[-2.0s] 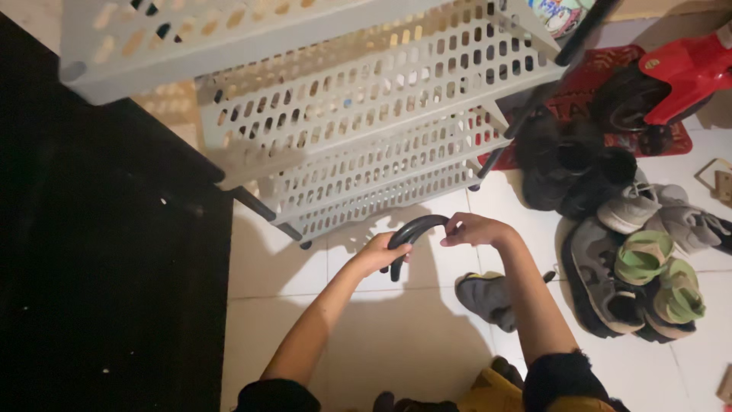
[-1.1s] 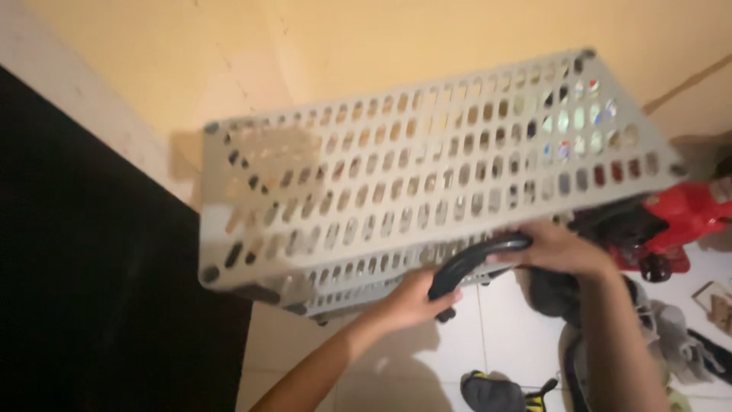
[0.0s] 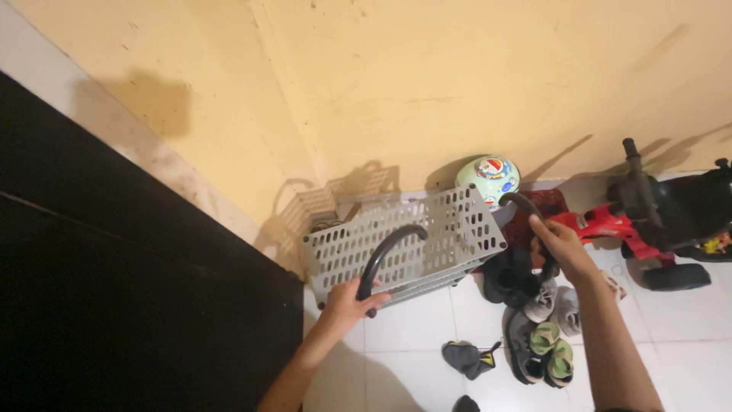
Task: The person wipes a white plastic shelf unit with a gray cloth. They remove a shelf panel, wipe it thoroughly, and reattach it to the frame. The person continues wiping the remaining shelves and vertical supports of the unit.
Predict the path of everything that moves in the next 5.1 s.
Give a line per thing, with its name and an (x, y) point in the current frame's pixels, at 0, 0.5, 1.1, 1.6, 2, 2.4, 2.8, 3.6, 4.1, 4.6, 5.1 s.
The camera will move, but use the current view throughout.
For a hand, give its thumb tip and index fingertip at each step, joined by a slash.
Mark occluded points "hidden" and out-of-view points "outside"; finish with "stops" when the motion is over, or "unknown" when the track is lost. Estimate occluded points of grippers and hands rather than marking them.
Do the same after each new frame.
curved black handle: (383, 247) (362, 233) (368, 226) (373, 231) (371, 230) (360, 231) (284, 251) (276, 273) (272, 270) (272, 277) (283, 281)
curved black handle: (534, 214) (500, 199) (486, 200) (487, 203) (482, 204) (484, 203) (480, 196) (479, 193) (480, 189) (482, 189) (472, 185)
left hand: (387, 298)/(377, 288) (376, 265)/(370, 271) (370, 265)/(352, 245) (372, 270)/(357, 251) (371, 269)/(357, 248) (363, 266)/(348, 254) (279, 269)/(270, 262) (285, 285)/(267, 279) (279, 290)/(283, 300) (279, 300)/(276, 306) (298, 329)/(284, 313)
right hand: (534, 221)/(534, 241) (499, 200)/(499, 191) (489, 212)/(485, 221) (490, 213)/(490, 224) (485, 219)/(485, 229) (488, 218)/(486, 226) (486, 211)/(487, 225) (488, 214)/(491, 224) (490, 212)/(487, 216) (491, 209)/(492, 222) (484, 206)/(477, 210)

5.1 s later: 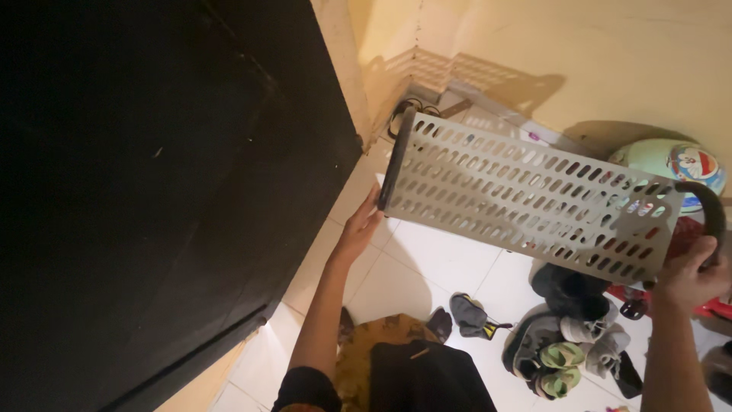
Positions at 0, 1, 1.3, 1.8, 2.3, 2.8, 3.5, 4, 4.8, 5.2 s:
white plastic shelf unit: (531, 197) (531, 197) (531, 197) (531, 197) (534, 201) (548, 218) (548, 243) (535, 273) (693, 272) (693, 272)
curved black handle: (396, 158) (388, 158) (392, 142) (431, 110) (500, 107) (509, 173) (461, 195) (449, 235) hidden hidden
curved black handle: (714, 213) (715, 210) (709, 211) (703, 218) (704, 236) (705, 257) (684, 312) (662, 316) hidden hidden
gray cloth with yellow lining: (471, 317) (471, 317) (471, 317) (471, 317) (471, 317) (471, 317) (471, 317) (471, 317) (447, 357) (457, 343)
left hand: (381, 215)/(375, 189) (363, 186)/(382, 188) (405, 133)/(405, 156) (406, 137)/(400, 141) (407, 138)/(396, 148) (399, 203)/(374, 186) (399, 205)/(385, 194) (403, 214)/(388, 202) (432, 325)/(434, 319) (440, 337)/(446, 324)
right hand: (704, 248)/(681, 242) (711, 241)/(695, 238) (698, 242)/(682, 243) (694, 247)/(673, 261) (683, 254)/(667, 269) (646, 279)/(648, 279) (620, 320)/(619, 318) (610, 318)/(599, 321) (459, 357)/(453, 356) (465, 349)/(456, 348)

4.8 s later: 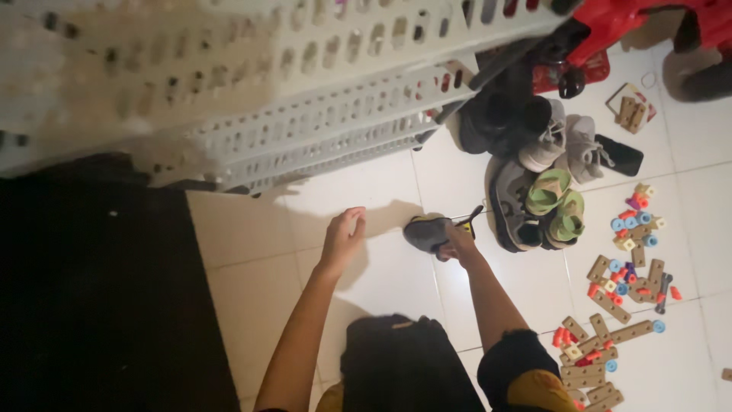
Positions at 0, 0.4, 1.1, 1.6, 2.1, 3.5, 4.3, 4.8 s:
gray cloth with yellow lining: (435, 233) (416, 208) (386, 156) hidden hidden hidden hidden hidden
left hand: (363, 217)/(362, 209) (376, 222)/(369, 199) (315, 203)/(319, 115) unknown
right hand: (446, 220)/(443, 226) (429, 206)/(421, 215) (549, 50)/outside unknown

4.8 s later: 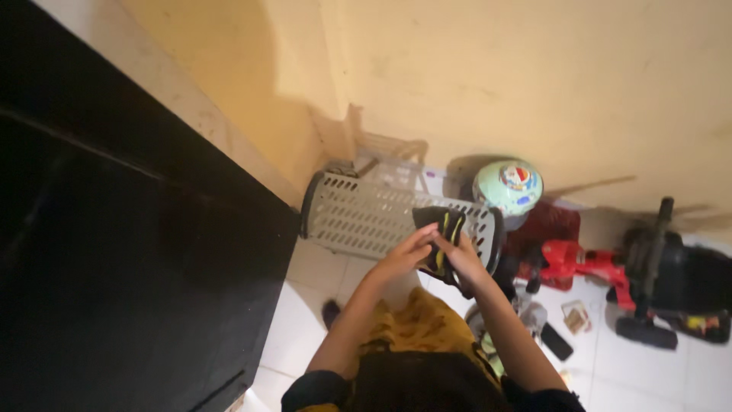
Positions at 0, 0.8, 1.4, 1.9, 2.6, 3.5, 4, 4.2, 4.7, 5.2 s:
gray cloth with yellow lining: (443, 240) (381, 224) (444, 252) (348, 222) (373, 193) (355, 251) (319, 177) (314, 184) (308, 193) (313, 234)
left hand: (429, 247)/(435, 228) (313, 208)/(306, 186) (313, 208)/(308, 186) (313, 209)/(306, 189) (313, 210)/(306, 189) (314, 211)/(307, 191) (319, 215)/(314, 198) (320, 215)/(320, 203) (311, 209)/(321, 214) (312, 198)/(321, 199)
right hand: (437, 235)/(436, 228) (372, 237)/(388, 214) (424, 260)/(447, 250) (350, 238)/(340, 213) (358, 210)/(365, 180) (359, 268)/(345, 258) (325, 183)/(320, 163) (322, 193)/(315, 174) (317, 213)/(309, 185) (316, 253)/(300, 233)

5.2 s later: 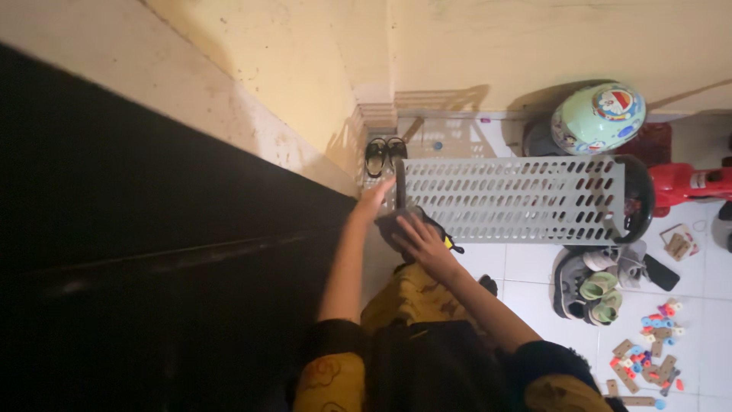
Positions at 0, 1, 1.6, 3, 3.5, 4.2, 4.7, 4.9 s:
gray cloth with yellow lining: (408, 231) (561, 241) (641, 147) (692, 263) (588, 205) (571, 230) (443, 217) (473, 205)
left hand: (386, 183)/(393, 180) (401, 205)/(385, 172) (405, 185)/(391, 164) (404, 187)/(392, 168) (406, 180)/(389, 163) (405, 188)/(390, 167) stops
right hand: (416, 251)/(395, 233) (562, 263)/(555, 235) (643, 147)/(643, 136) (661, 268)/(704, 255) (570, 226)/(591, 202) (571, 255)/(572, 222) (438, 232)/(429, 207) (469, 213)/(461, 196)

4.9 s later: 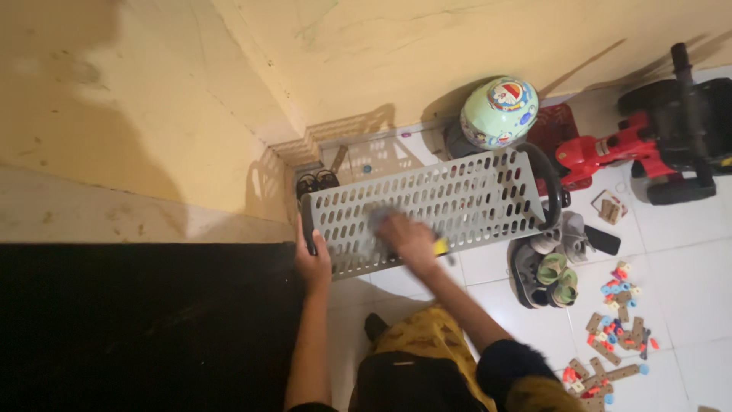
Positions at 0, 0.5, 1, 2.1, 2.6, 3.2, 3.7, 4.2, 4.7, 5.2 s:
gray cloth with yellow lining: (397, 230) (504, 173) (367, 200) (350, 258) (445, 244) (348, 239) (418, 178) (459, 186) (450, 228) (519, 190)
right hand: (396, 239)/(382, 224) (485, 173)/(519, 150) (366, 209)/(359, 177) (347, 275)/(329, 260) (452, 249)/(413, 249) (347, 255)/(332, 228) (412, 193)/(413, 154) (441, 206)/(462, 167) (443, 251)/(441, 213) (493, 207)/(532, 179)

